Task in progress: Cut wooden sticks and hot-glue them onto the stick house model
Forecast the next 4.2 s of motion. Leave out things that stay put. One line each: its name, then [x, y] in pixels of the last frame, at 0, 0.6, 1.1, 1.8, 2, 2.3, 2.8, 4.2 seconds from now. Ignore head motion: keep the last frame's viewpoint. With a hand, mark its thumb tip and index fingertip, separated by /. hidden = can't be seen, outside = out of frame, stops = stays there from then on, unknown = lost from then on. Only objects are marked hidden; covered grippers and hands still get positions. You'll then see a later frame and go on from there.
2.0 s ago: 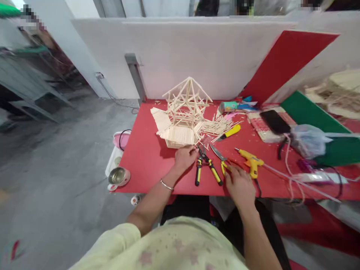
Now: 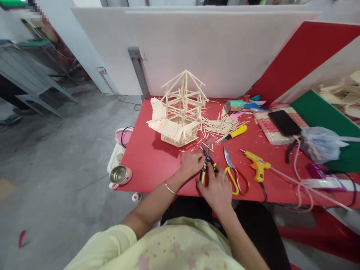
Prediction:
black and yellow wire stripper pliers: [208, 162] [206, 163] [215, 160] [211, 160] [210, 161] [211, 160] [210, 158] [209, 154]
left hand: [204, 156]/[202, 160] [204, 156]/[203, 157] [201, 155]/[203, 153] [195, 155]/[199, 152] [196, 154]/[199, 151] [195, 151]/[198, 151] [198, 153]/[199, 151] [205, 157]/[205, 154]
right hand: [201, 177]/[210, 164] [203, 177]/[213, 161] [211, 172]/[223, 158] [204, 172]/[218, 160] [204, 173]/[215, 160] [203, 174]/[214, 161] [202, 172]/[212, 162] [201, 168]/[210, 160]

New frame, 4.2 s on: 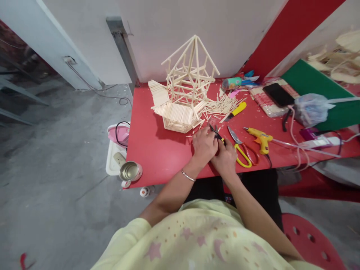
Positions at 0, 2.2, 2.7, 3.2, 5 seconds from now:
black and yellow wire stripper pliers: [217, 135] [226, 141] stops

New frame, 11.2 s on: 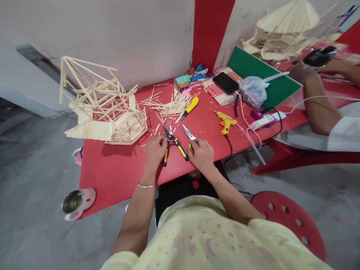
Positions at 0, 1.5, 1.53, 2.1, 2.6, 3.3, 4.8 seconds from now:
black and yellow wire stripper pliers: [172, 141] [172, 141] [172, 141] [173, 140] [175, 137] [169, 135] [178, 131]
scissors with yellow and red handles: [192, 137] [192, 133] [192, 133] [200, 127] stops
left hand: [165, 139]/[165, 141] [169, 141]/[165, 144] [169, 141]/[165, 144] [170, 141]/[166, 146] [173, 138]/[169, 144] [172, 136]/[173, 138] [183, 145]/[181, 140]
right hand: [189, 147]/[190, 141] [188, 145]/[184, 140] [189, 144]/[184, 140] [181, 153]/[175, 141] [186, 147]/[184, 134] unknown

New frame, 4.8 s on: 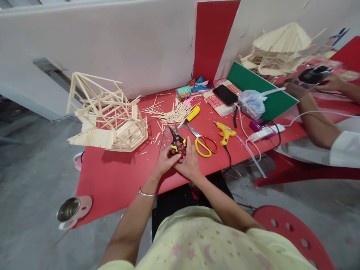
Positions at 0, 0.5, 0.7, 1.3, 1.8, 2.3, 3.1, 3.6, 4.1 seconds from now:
black and yellow wire stripper pliers: [177, 140] [175, 140] [174, 141] [172, 141] [172, 141] [171, 140] [202, 134] [204, 123] [196, 117]
yellow utility knife: [191, 116] [191, 116] [191, 116] [191, 116] [191, 116] [191, 116] [191, 116] [192, 115] [181, 112]
left hand: [182, 155]/[180, 150] [182, 151]/[179, 145] [179, 147]/[176, 143] [174, 145]/[172, 145] [172, 152]/[173, 144] [169, 145]/[172, 139] [184, 147]/[185, 142] [185, 124]/[183, 122] [174, 123]/[173, 121]
right hand: [173, 159]/[189, 137] [173, 160]/[188, 138] [174, 157]/[188, 138] [184, 145]/[181, 141] [185, 143]/[182, 143] [168, 166]/[181, 139] [202, 145]/[216, 129] [202, 135]/[215, 121] [193, 126]/[206, 116]

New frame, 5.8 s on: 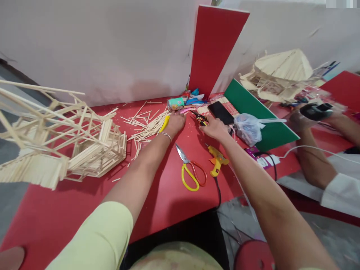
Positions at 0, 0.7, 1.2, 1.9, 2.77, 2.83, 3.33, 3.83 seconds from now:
black and yellow wire stripper pliers: [201, 119] [191, 122] stops
yellow utility knife: [165, 124] [161, 128] [157, 132] [158, 129] [193, 127] stops
clear plastic ruler: [148, 150] [148, 150] [148, 150] [148, 150] [148, 150] [148, 150] [148, 152] [156, 156]
right hand: [200, 127]/[206, 118] [177, 136]/[179, 131] [161, 132]/[159, 129] [165, 127]/[163, 123] [157, 147]/[154, 143] [151, 157]/[149, 153] [142, 176]/[139, 174] [156, 176]/[158, 174]

